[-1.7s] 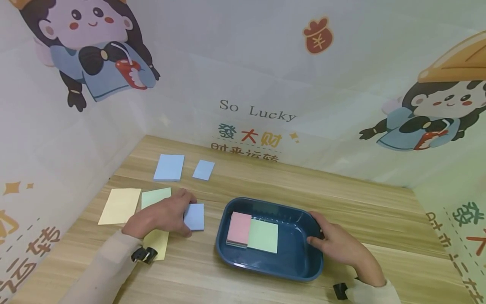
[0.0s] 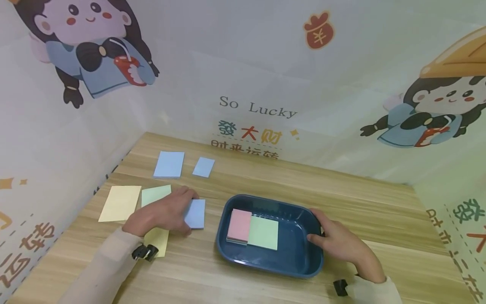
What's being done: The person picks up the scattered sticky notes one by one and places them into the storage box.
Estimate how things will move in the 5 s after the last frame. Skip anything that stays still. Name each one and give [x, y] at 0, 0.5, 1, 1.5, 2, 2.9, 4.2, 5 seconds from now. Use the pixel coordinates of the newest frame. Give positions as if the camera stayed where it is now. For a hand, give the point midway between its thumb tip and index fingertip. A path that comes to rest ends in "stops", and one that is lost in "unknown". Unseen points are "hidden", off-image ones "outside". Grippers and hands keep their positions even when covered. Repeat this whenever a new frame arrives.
small blue sticky note pad: [194, 214] [196, 213] [199, 210] [213, 209] [233, 214] [240, 224] stops
left hand: [193, 211] [194, 210] [198, 207] [210, 207] [229, 212] [236, 218] [234, 218] [230, 185]

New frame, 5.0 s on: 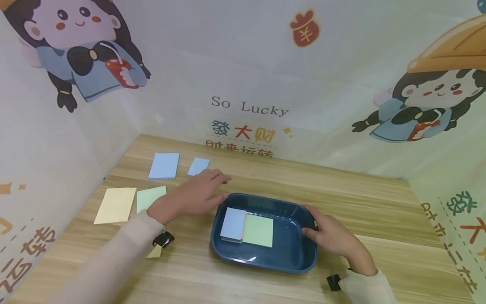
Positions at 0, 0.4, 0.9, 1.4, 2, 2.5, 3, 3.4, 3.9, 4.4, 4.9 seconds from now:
small blue sticky note pad: [199, 166] [199, 166] [201, 168] [201, 167] [201, 175] [201, 182] [201, 184] [204, 185] [204, 186] [205, 189] [204, 191]
left hand: [224, 184] [211, 175] [203, 170] [200, 166] [199, 174] [196, 184] [199, 181] [202, 182] [203, 183] [202, 185] [202, 188]

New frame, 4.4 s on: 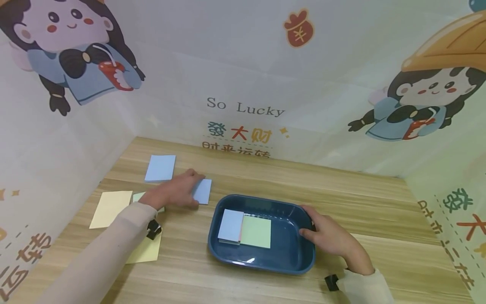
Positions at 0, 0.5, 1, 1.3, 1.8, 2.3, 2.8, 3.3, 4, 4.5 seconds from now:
small blue sticky note pad: [201, 191] [200, 193] [200, 191] [200, 191] [204, 198] [221, 211] [231, 223] stops
left hand: [199, 187] [199, 190] [197, 189] [199, 190] [202, 195] [218, 207] [227, 216] [227, 219] [227, 219] [228, 214]

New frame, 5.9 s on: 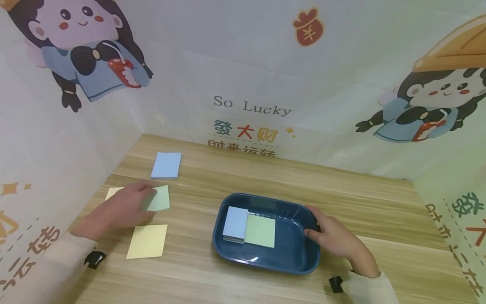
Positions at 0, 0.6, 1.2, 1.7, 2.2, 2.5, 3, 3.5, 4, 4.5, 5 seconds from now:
green sticky note pad: [156, 199] [159, 199] [163, 199] [165, 199] [168, 198] [174, 195] [194, 191] [218, 197] [241, 210] [258, 218] [265, 228]
left hand: [156, 199] [160, 196] [165, 196] [165, 197] [167, 198] [172, 197] [189, 193] [211, 199] [233, 211] [248, 216] [255, 223]

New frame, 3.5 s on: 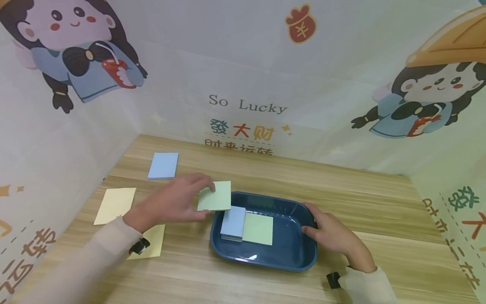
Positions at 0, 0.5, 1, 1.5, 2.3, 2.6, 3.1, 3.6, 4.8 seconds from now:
green sticky note pad: [214, 196] [238, 209] [254, 217] [261, 227] stops
left hand: [208, 199] [230, 210] [245, 215] [252, 221] [253, 223] [251, 223] stops

